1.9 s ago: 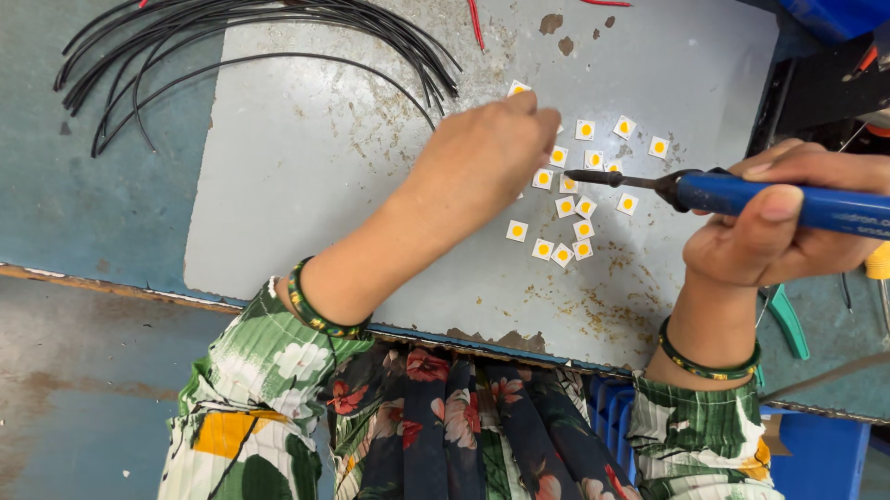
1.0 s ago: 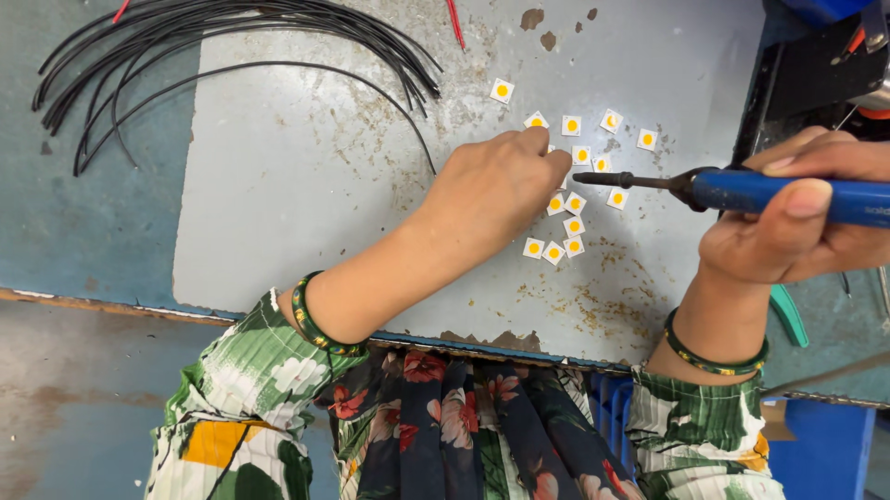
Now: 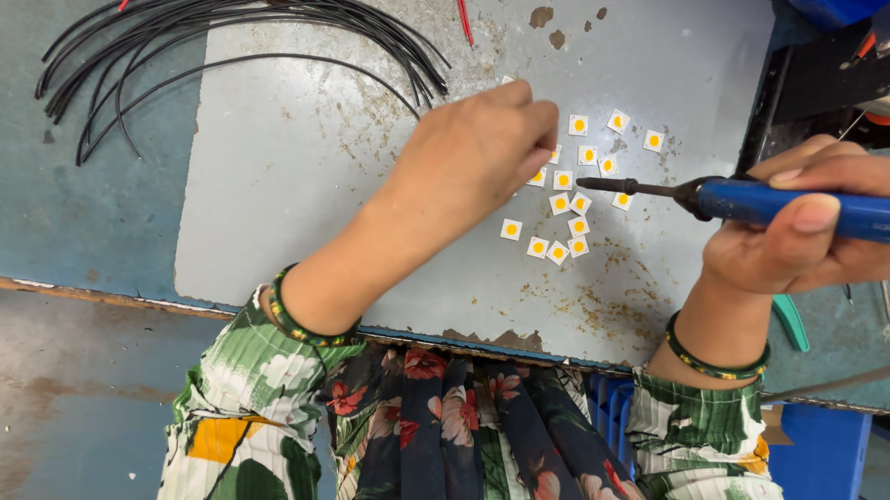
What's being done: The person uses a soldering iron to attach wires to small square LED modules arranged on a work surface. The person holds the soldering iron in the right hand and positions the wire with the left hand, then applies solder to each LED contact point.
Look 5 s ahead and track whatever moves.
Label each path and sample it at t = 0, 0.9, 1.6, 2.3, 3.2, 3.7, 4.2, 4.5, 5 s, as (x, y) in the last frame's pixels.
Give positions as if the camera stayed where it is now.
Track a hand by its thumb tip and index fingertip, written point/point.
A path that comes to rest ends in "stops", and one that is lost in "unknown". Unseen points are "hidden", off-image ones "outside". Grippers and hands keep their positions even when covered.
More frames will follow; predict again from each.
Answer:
blue soldering iron: (748, 203) (695, 250) (733, 221) (758, 219) (759, 239) (749, 234) (752, 240) (752, 246) (739, 256)
thin silver solder wire: hidden hidden hidden hidden (362, 257) (360, 256) (352, 256) (340, 264) (339, 264)
left hand: (542, 158)/(530, 146) (517, 153)/(507, 143) (537, 192)/(534, 179) (527, 192)/(532, 186) (558, 194)/(563, 187) (557, 194)/(563, 187) (551, 185)/(558, 174) (543, 195)/(551, 187) (541, 200)/(547, 193)
right hand: (817, 202)/(806, 180) (705, 265)/(728, 226) (814, 226)/(786, 218) (846, 219)/(828, 215) (840, 245)/(822, 230) (825, 236)/(807, 222) (829, 245)/(812, 231) (825, 254)/(821, 239) (800, 263)/(805, 243)

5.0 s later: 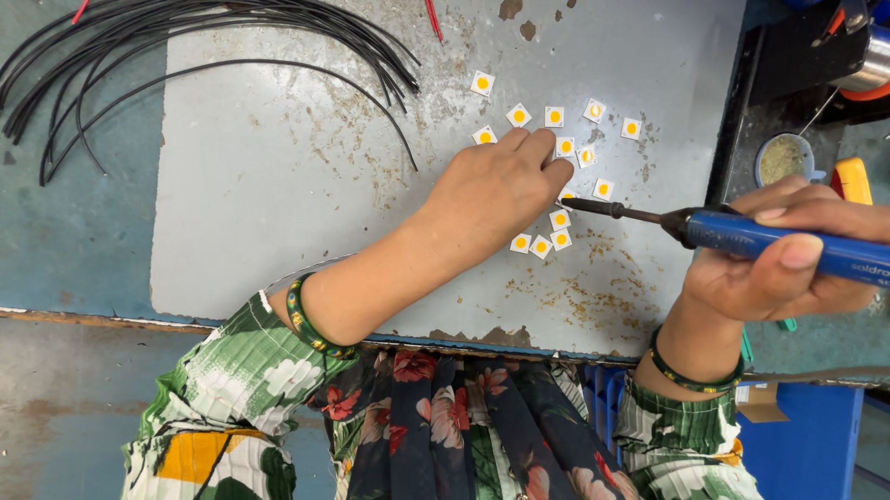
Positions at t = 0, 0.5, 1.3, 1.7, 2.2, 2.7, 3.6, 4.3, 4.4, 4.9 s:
blue soldering iron: (734, 235) (729, 237) (699, 251) (734, 241) (719, 214) (702, 215) (695, 237) (686, 243) (683, 242) (665, 274)
thin silver solder wire: (331, 260) (316, 263) (532, 156) (530, 174) (529, 180) (529, 187) (520, 198) stops
left hand: (534, 187)/(540, 179) (531, 171)/(536, 157) (518, 150)/(510, 142) (515, 173)/(514, 163) (516, 182)/(513, 169) (510, 176)/(509, 169) (510, 191)/(505, 183) (498, 185)/(502, 182) stops
right hand: (796, 239)/(800, 220) (804, 244)/(800, 228) (747, 266)/(747, 228) (812, 258)/(811, 235) (780, 214)/(788, 183) (755, 219)/(751, 199) (760, 248)/(758, 224) (740, 261)/(747, 223) (732, 260)/(740, 225) (677, 300)/(701, 251)

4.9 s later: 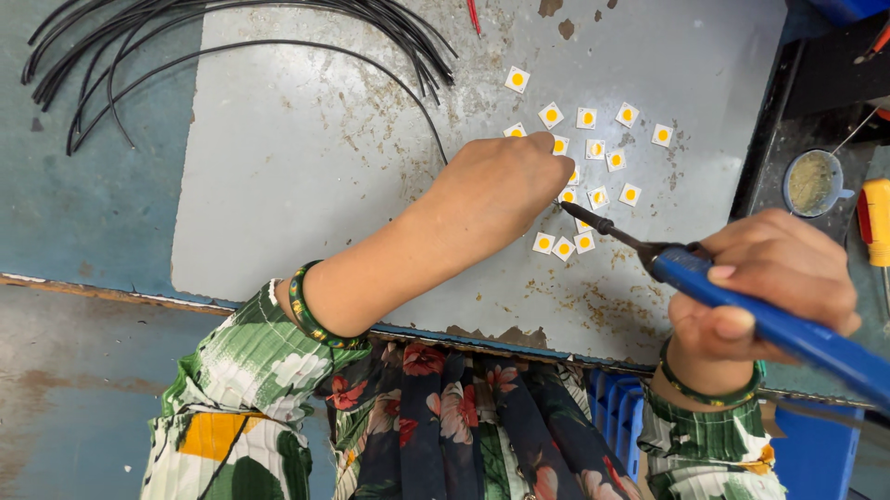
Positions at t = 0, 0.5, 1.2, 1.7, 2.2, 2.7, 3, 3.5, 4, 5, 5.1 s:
blue soldering iron: (716, 287) (735, 283) (691, 272) (691, 274) (686, 278) (674, 283) (720, 261) (702, 265) (697, 276) (686, 296) (686, 296)
thin silver solder wire: (556, 201) (536, 205) (505, 211) (507, 213) (507, 216) (503, 215) (408, 233) (494, 243) (497, 235) stops
left hand: (534, 184)/(537, 182) (504, 184)/(509, 173) (499, 178)/(516, 167) (508, 177)/(532, 160) (505, 179)/(527, 163) (500, 180)/(519, 164) (481, 166)/(481, 153) (482, 246)/(486, 234) (494, 245)/(491, 232) stops
right hand: (731, 316)/(754, 266) (792, 311)/(784, 268) (733, 301)/(746, 250) (733, 302)/(743, 253) (726, 307)/(740, 255) (703, 313)/(722, 258) (803, 295)/(784, 253) (736, 289)/(741, 240) (711, 296)/(718, 245) (684, 308)/(719, 254) (684, 309)/(712, 254)

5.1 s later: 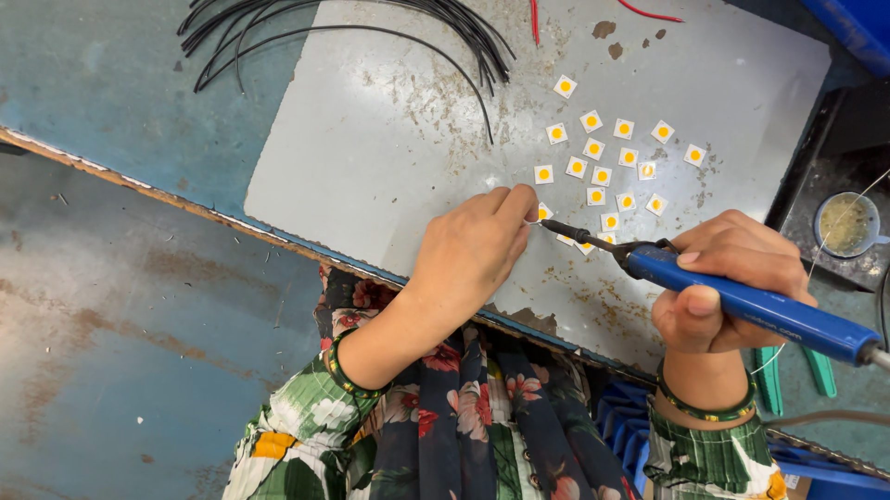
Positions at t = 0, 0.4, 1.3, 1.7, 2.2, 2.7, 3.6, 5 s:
blue soldering iron: (702, 287) (700, 287) (751, 263) (762, 265) (629, 163) (608, 162) (796, 176) (722, 284)
thin silver solder wire: (533, 222) (534, 223) hidden hidden hidden hidden (459, 169) (421, 270)
left hand: (529, 230)/(526, 214) (531, 226)/(524, 212) (521, 237)/(517, 227) (547, 245)/(549, 233) (546, 206)/(526, 206) (569, 193)/(550, 199) (438, 197)/(443, 182) (546, 241)/(538, 235)
right hand: (698, 296)/(733, 252) (693, 295)/(716, 253) (784, 277)/(796, 248) (778, 264)/(801, 230) (639, 193)/(671, 163) (598, 187)/(641, 172) (793, 198)/(831, 191) (733, 274)/(749, 258)

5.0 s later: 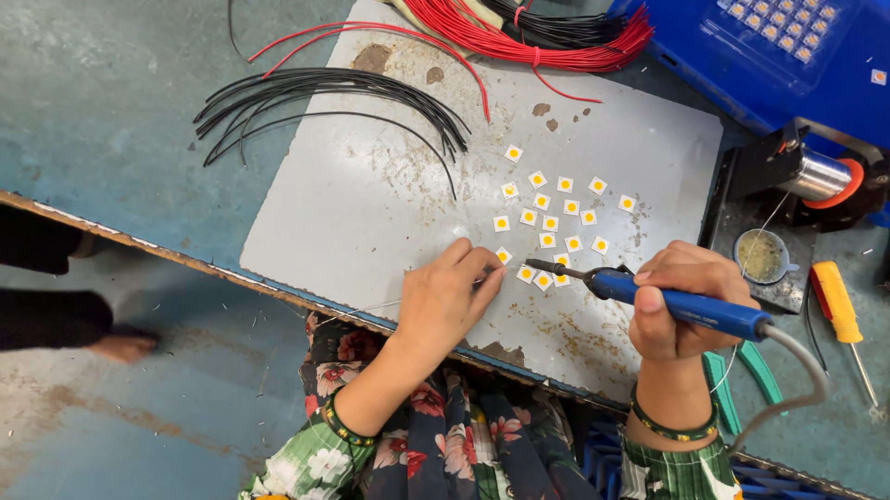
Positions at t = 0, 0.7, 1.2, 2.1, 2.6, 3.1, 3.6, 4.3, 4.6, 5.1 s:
blue soldering iron: (642, 294) (643, 295) (643, 295) (643, 296) (662, 292) (659, 298) (662, 307) (668, 311) (660, 310) (675, 316)
left hand: (501, 273)/(494, 268) (503, 272)/(491, 271) (502, 272)/(493, 272) (503, 275)/(491, 273) (499, 275)/(492, 271) (507, 288)/(497, 287) (507, 288)/(497, 285) (508, 287)/(498, 286) (509, 287)/(497, 286) (496, 277)/(495, 271)
right hand: (647, 284)/(663, 272) (651, 283)/(667, 273) (651, 287)/(665, 275) (649, 288)/(666, 276) (684, 283)/(693, 275) (677, 288)/(683, 279) (685, 297)/(687, 292) (690, 306)/(697, 301) (680, 306)/(691, 298) (706, 324)/(761, 310)

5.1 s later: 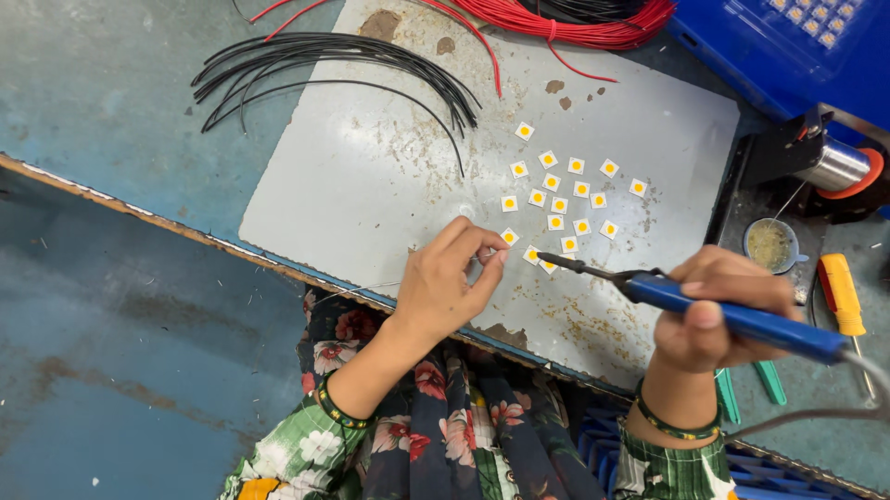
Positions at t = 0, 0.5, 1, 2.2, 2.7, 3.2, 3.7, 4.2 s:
blue soldering iron: (684, 300) (681, 303) (675, 303) (718, 289) (715, 288) (703, 289) (696, 293) (717, 309)
thin silver solder wire: (388, 285) (394, 287) (393, 287) (392, 287) (415, 283) (419, 284) (419, 285) (401, 290)
left hand: (502, 256)/(501, 249) (509, 270)/(505, 265) (511, 269)/(507, 264) (513, 263)/(510, 258) (537, 268)/(531, 263) (538, 268)/(532, 263) (538, 267)/(532, 264) (517, 266)/(515, 263)
right hand: (717, 308)/(773, 296) (702, 302)/(746, 286) (693, 301)/(716, 286) (756, 286)/(768, 282) (743, 276)/(743, 275) (725, 281)/(727, 277) (718, 284)/(729, 279) (745, 309)/(841, 309)

